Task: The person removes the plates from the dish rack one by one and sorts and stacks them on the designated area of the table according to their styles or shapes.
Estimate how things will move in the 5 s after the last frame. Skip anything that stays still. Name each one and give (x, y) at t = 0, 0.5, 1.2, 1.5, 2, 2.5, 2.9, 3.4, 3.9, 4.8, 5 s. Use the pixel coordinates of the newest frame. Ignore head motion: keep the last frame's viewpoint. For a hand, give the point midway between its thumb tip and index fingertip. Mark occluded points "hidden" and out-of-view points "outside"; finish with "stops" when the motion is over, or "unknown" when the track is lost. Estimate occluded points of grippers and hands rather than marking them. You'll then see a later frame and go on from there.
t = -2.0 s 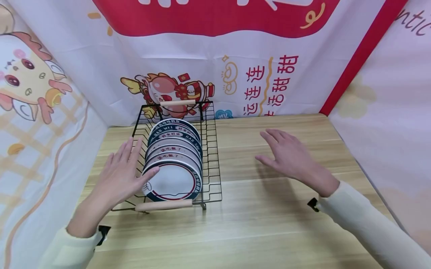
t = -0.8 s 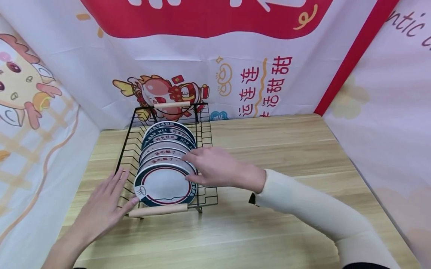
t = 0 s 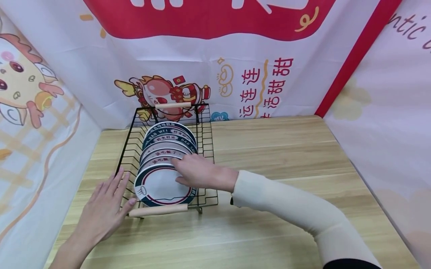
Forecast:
white plate with teal rim and red ring: (166, 185) (167, 185) (175, 156) (189, 138) (219, 110) (243, 109) (244, 118) (240, 130) (239, 135) (234, 137) (233, 136)
right hand: (171, 173) (172, 172) (189, 146) (206, 130) (235, 107) (256, 108) (255, 118) (251, 133) (249, 138) (245, 143) (244, 144)

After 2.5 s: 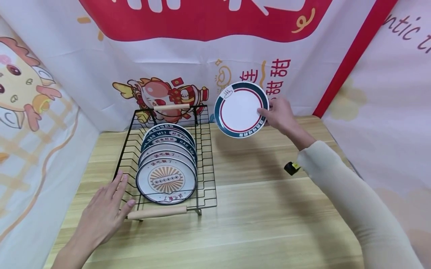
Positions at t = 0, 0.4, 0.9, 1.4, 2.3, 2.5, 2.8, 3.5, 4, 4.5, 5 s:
white plate with teal rim and red ring: (242, 110) (242, 119) (239, 131) (237, 136) (233, 138) stops
right hand: (255, 109) (253, 119) (250, 134) (247, 139) (244, 144) (242, 145) (242, 147) (245, 135) (206, 138) (173, 166) (166, 167)

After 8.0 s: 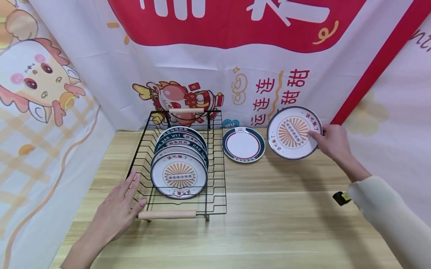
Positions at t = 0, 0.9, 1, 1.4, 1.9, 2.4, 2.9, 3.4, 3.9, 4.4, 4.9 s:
white plate with orange sunburst: (294, 132) (303, 141) (303, 142) (301, 144) (299, 146) stops
right hand: (306, 134) (313, 145) (312, 146) (310, 151) (308, 155) (307, 156) (308, 157) (312, 158) (291, 143) (252, 135) (216, 143)

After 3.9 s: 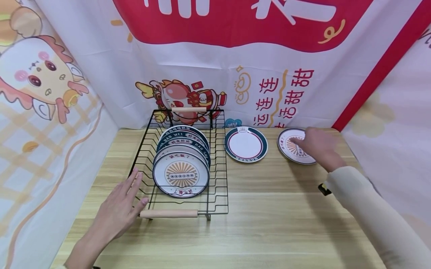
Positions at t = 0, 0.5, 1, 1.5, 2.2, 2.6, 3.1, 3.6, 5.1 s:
white plate with orange sunburst: (181, 176) (181, 176) (181, 176) (181, 176) (181, 175) (181, 175) (182, 175) (181, 175) (201, 146)
right hand: (295, 143) (255, 135) (218, 143) (187, 157) (178, 160) (179, 163) (185, 165) (183, 165) (214, 142)

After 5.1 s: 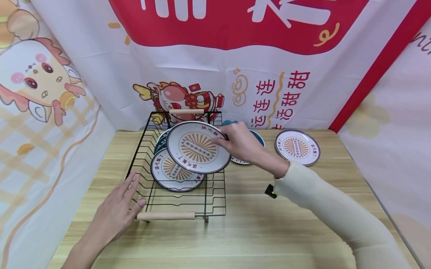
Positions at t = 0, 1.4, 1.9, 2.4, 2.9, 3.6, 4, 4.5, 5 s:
white plate with orange sunburst: (199, 147) (296, 128) (309, 139) (314, 146) (311, 149) (302, 148) (298, 147) stops
right hand: (211, 144) (307, 130) (319, 141) (324, 150) (322, 156) (312, 159) (310, 158) (311, 159) (305, 150)

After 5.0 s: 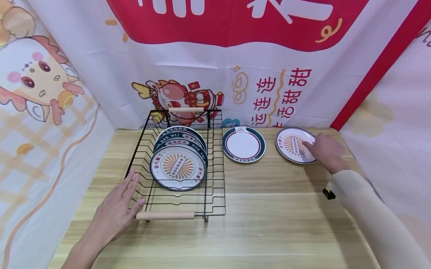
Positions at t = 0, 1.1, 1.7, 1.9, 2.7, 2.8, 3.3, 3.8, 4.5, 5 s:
white plate with orange sunburst: (178, 167) (178, 167) (178, 167) (178, 167) (178, 167) (177, 167) (177, 167) (178, 166) (178, 155) (198, 141)
right hand: (306, 148) (219, 139) (184, 155) (181, 154) (181, 156) (181, 156) (182, 158) (183, 156) (186, 149) (208, 136)

